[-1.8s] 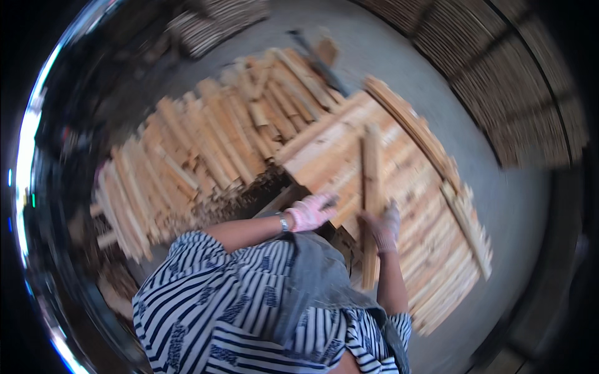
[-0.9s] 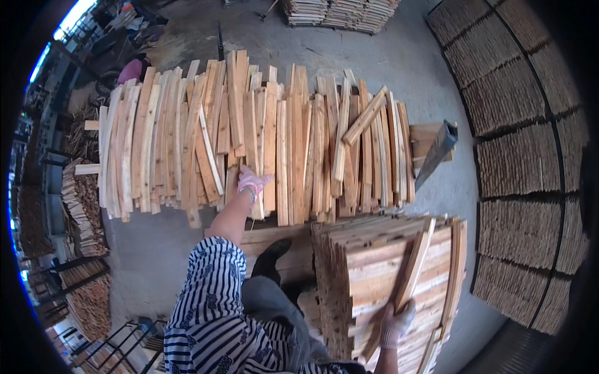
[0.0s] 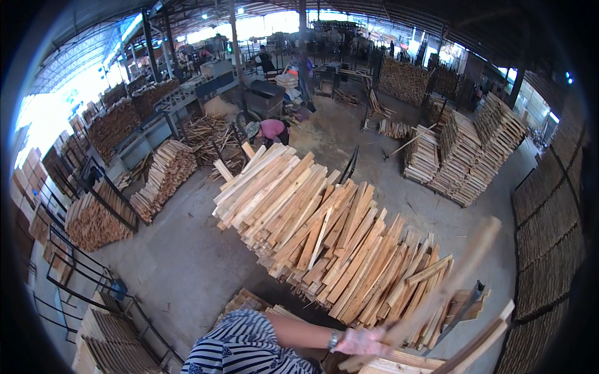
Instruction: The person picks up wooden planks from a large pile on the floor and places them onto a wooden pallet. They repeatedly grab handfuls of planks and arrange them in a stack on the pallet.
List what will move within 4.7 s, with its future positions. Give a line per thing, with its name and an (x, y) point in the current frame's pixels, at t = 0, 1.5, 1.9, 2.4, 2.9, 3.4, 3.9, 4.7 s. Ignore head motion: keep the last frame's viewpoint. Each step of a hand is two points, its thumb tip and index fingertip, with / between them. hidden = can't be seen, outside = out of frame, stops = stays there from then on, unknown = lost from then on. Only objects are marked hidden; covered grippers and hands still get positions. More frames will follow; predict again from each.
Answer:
pair of narrow wooden planks: (468, 353) outside outside outside outside outside outside outside
pair of narrow wooden planks: (426, 309) outside outside outside outside outside outside (387, 369)
left hand: (384, 352)/(394, 328) outside outside outside outside outside outside (418, 371)/(413, 368)

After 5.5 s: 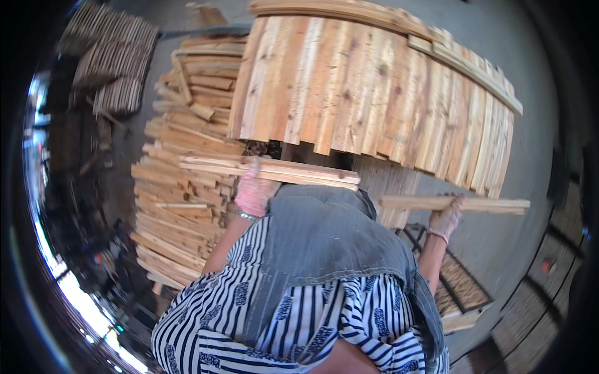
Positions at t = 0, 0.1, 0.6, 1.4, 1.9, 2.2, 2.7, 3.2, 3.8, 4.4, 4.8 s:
pair of narrow wooden planks: (454, 204) (472, 193) (487, 117) (451, 78) (442, 76) (438, 79) (441, 80) (446, 103) (480, 175) (439, 184) (434, 193)
pair of narrow wooden planks: (268, 169) (284, 174) (288, 158) (296, 141) (297, 146) (308, 137) (308, 143) (322, 145) (283, 170) (244, 115) (227, 90)
left hand: (252, 156)/(262, 156) (273, 161)/(281, 160) (284, 146)/(292, 147) (295, 134)/(306, 133) (296, 137)/(307, 144) (322, 126)/(321, 135) (321, 131)/(328, 138) (323, 139)/(331, 139) (264, 151)/(274, 159) (225, 97)/(227, 95) (223, 72)/(228, 69)
right hand: (448, 194)/(453, 192) (476, 184)/(473, 183) (479, 114)/(474, 110) (443, 96)/(444, 89) (436, 97)/(433, 99) (429, 104)/(435, 97) (432, 107)/(438, 100) (437, 117)/(437, 117) (480, 170)/(475, 169) (454, 184)/(438, 176) (449, 188)/(439, 177)

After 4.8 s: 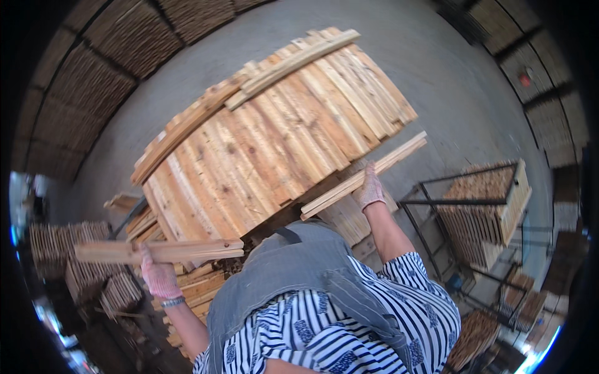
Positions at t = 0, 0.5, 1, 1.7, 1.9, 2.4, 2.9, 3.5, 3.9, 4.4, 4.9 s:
pair of narrow wooden planks: (365, 175) (373, 115) (322, 132) (337, 165) (342, 151) (353, 141) (330, 160) hidden hidden hidden hidden
pair of narrow wooden planks: (159, 252) (219, 220) (227, 221) (228, 217) (228, 222) (225, 222) (223, 221) (214, 218) stops
left hand: (144, 245)/(147, 239) (231, 226)/(214, 214) (232, 218)/(231, 211) (228, 228)/(222, 211) (226, 232)/(220, 215) (223, 236)/(214, 217) (228, 233)/(224, 214) (259, 313)/(263, 312) (305, 372)/(309, 360) outside outside/(257, 373)
right hand: (370, 159)/(358, 160) (362, 137)/(374, 128) (347, 145)/(336, 121) (352, 157)/(338, 150) (354, 144)/(344, 141) (362, 136)/(351, 134) (316, 160)/(297, 138) (256, 253)/(247, 248) (237, 293)/(236, 288) (243, 283)/(241, 277) outside/(214, 371)

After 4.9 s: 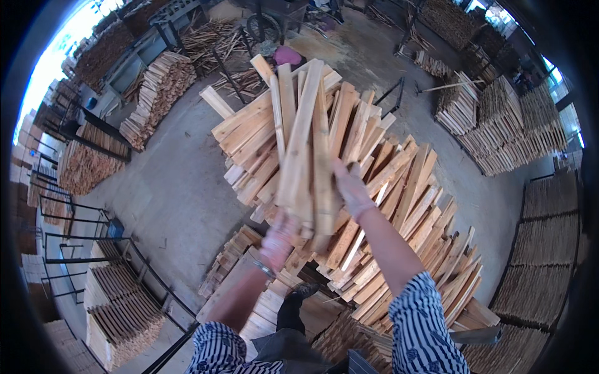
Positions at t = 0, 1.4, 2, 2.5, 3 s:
large bundle of wooden planks: (304, 154) (328, 255) (363, 264) (469, 344) outside
left hand: (289, 222)/(285, 210) (318, 280)/(323, 273) (373, 297)/(364, 272) outside outside
right hand: (333, 167)/(357, 168) (363, 266)/(348, 260) (395, 336)/(412, 293) outside outside

